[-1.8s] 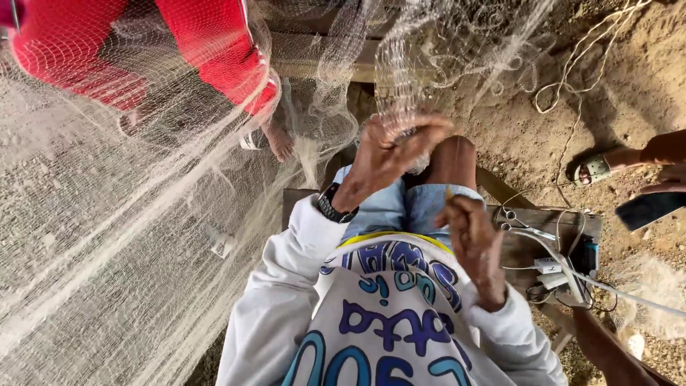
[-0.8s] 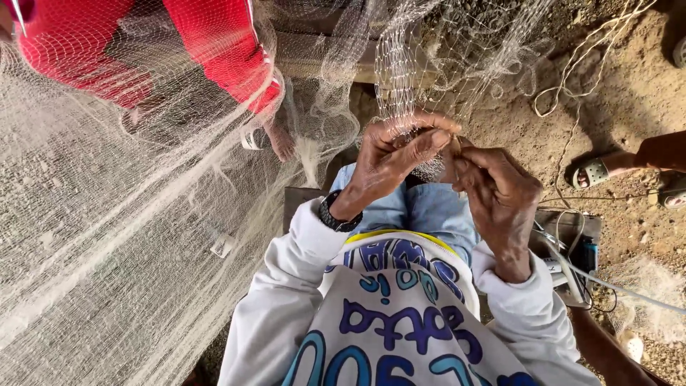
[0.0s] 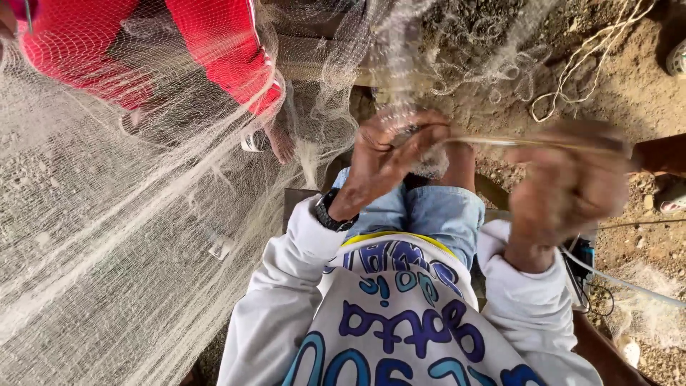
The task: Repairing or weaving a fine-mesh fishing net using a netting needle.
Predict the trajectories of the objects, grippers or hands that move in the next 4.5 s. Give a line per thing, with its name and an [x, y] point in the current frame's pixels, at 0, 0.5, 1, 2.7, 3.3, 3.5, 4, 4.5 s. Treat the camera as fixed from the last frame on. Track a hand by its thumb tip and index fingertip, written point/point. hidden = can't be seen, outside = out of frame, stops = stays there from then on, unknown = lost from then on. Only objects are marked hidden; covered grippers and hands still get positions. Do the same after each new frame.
thin wooden netting needle: [525, 143] [558, 136] [464, 154] [548, 185] [531, 195] [612, 167] [471, 130] [459, 133]
fine-mesh nylon fishing net: [407, 86] [381, 71] [386, 81] [388, 91] [385, 91] [364, 74] [375, 78] [382, 84]
left hand: [392, 114]/[434, 117] [387, 134]/[401, 113] [397, 134]/[415, 112] [390, 173]/[400, 134] [413, 138]/[428, 130] [393, 122]/[403, 120] [399, 121]/[425, 104] [408, 133]/[424, 120]
right hand: [559, 138]/[594, 141] [514, 126]/[504, 111] [439, 146]/[438, 134] [560, 165]/[515, 180] [567, 201]/[540, 172] [683, 196]/[679, 167] [466, 138]/[456, 134] [450, 133]/[444, 127]

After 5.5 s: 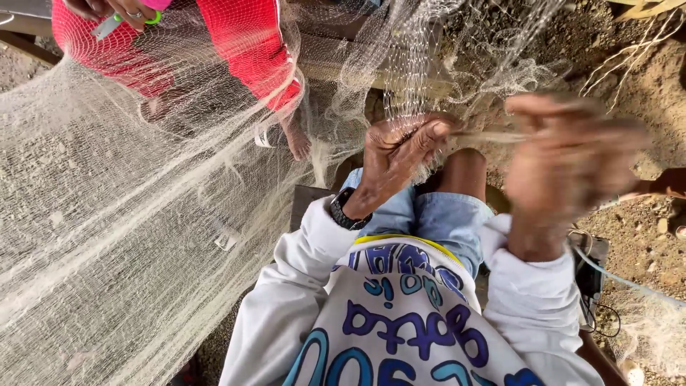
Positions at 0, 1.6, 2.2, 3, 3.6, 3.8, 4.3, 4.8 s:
thin wooden netting needle: [525, 137] [594, 74] [610, 156] [469, 216] [484, 162] [485, 163] [496, 156] [482, 162]
fine-mesh nylon fishing net: [413, 86] [423, 98] [407, 83] [430, 102] stops
left hand: [384, 126]/[442, 126] [452, 147]/[457, 147] [429, 146]/[431, 121] [457, 159]/[454, 156] [464, 163]/[472, 140] [453, 159]/[461, 144] [464, 163]/[468, 150] [460, 157]/[468, 141]
right hand: [573, 155]/[562, 139] [552, 61]/[537, 68] [614, 146]/[583, 141] [468, 247]/[446, 266] [483, 171]/[480, 161] [483, 171]/[482, 164] [497, 165]/[492, 159] [484, 169]/[481, 164]

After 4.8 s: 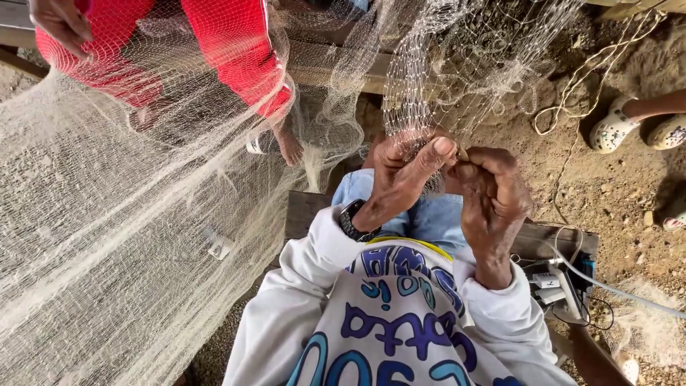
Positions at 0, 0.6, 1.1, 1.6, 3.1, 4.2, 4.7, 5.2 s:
thin wooden netting needle: [468, 159] [493, 163] [517, 257] [504, 180] [540, 276] [531, 127] [560, 45] [482, 62]
fine-mesh nylon fishing net: [413, 102] [433, 103] [420, 89] [419, 93] [363, 55] [357, 62] [373, 61] [372, 64]
left hand: [446, 155]/[454, 138] [458, 153]/[468, 144] [453, 140]/[461, 126] [463, 144]/[459, 143] [401, 102]/[404, 88] [394, 113]/[401, 103] [405, 120]/[413, 110] [403, 124]/[405, 104]
right hand: [471, 166]/[468, 160] [474, 168]/[486, 149] [521, 247]/[568, 268] [495, 172]/[489, 161] [547, 288]/[531, 258] [519, 111]/[512, 115] [550, 45]/[533, 48] [454, 112]/[428, 139]

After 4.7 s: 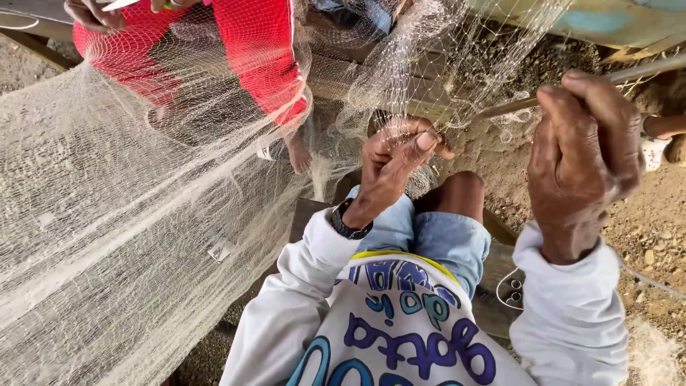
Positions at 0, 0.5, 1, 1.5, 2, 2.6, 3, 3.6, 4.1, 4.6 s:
thin wooden netting needle: [579, 89] [505, 98] [658, 183] [521, 273] [492, 264] [451, 280] [410, 284] [581, 156] [520, 158] [579, 106]
fine-mesh nylon fishing net: [402, 88] [399, 90] [411, 93] [423, 109] [435, 121] [428, 133] [413, 135] [417, 102] [418, 107] [429, 108]
left hand: [427, 144]/[435, 136] [423, 147]/[426, 129] [433, 145]/[436, 133] [441, 161]/[442, 144] [409, 148]/[464, 165] [417, 151]/[454, 173] [440, 178]/[466, 192] [449, 158]/[459, 151] [396, 147]/[457, 155] [408, 143]/[463, 145]
right hand: [569, 88]/[553, 90] [475, 142]/[450, 165] outside [524, 274]/[517, 264] [493, 275]/[493, 259] [450, 290]/[447, 272] [411, 297]/[396, 273] [564, 164]/[560, 154] [506, 149]/[512, 150] [535, 119]/[537, 120]

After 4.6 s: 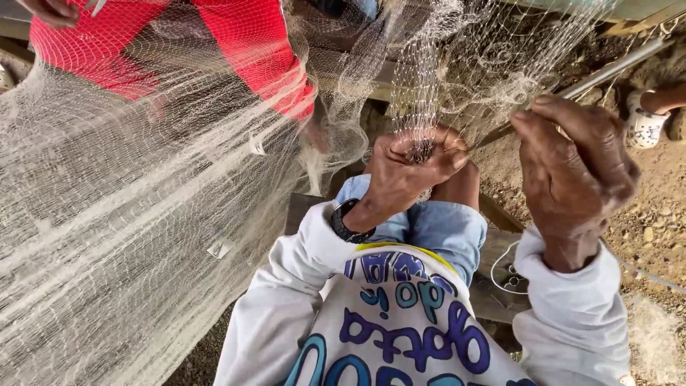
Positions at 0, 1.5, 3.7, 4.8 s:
thin wooden netting needle: [568, 94] [435, 246] [421, 301] [519, 158]
fine-mesh nylon fishing net: [418, 99] [419, 104] [410, 120] [423, 97]
left hand: [399, 136]/[455, 135] [402, 138]/[450, 149] [422, 149]/[455, 164] [384, 120]/[463, 141]
right hand: [524, 109]/[526, 111] [434, 251]/[425, 248] [419, 304]/[417, 297] [517, 146]/[522, 152]

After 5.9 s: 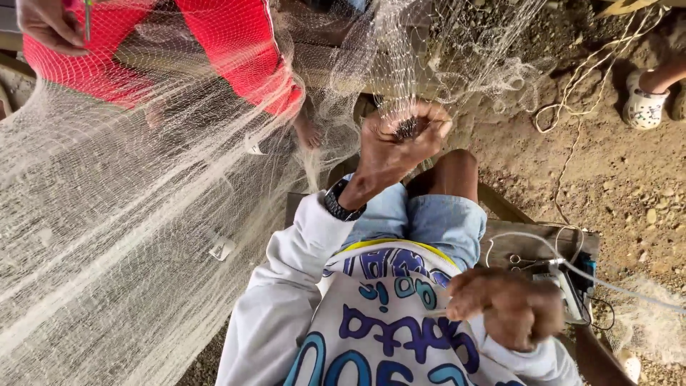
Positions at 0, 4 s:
thin wooden netting needle: [472, 311] [511, 185]
fine-mesh nylon fishing net: [405, 77] [402, 95]
left hand: [401, 108]/[435, 124] [397, 121]/[436, 122]
right hand: [472, 341]/[480, 330] [498, 198]/[496, 182]

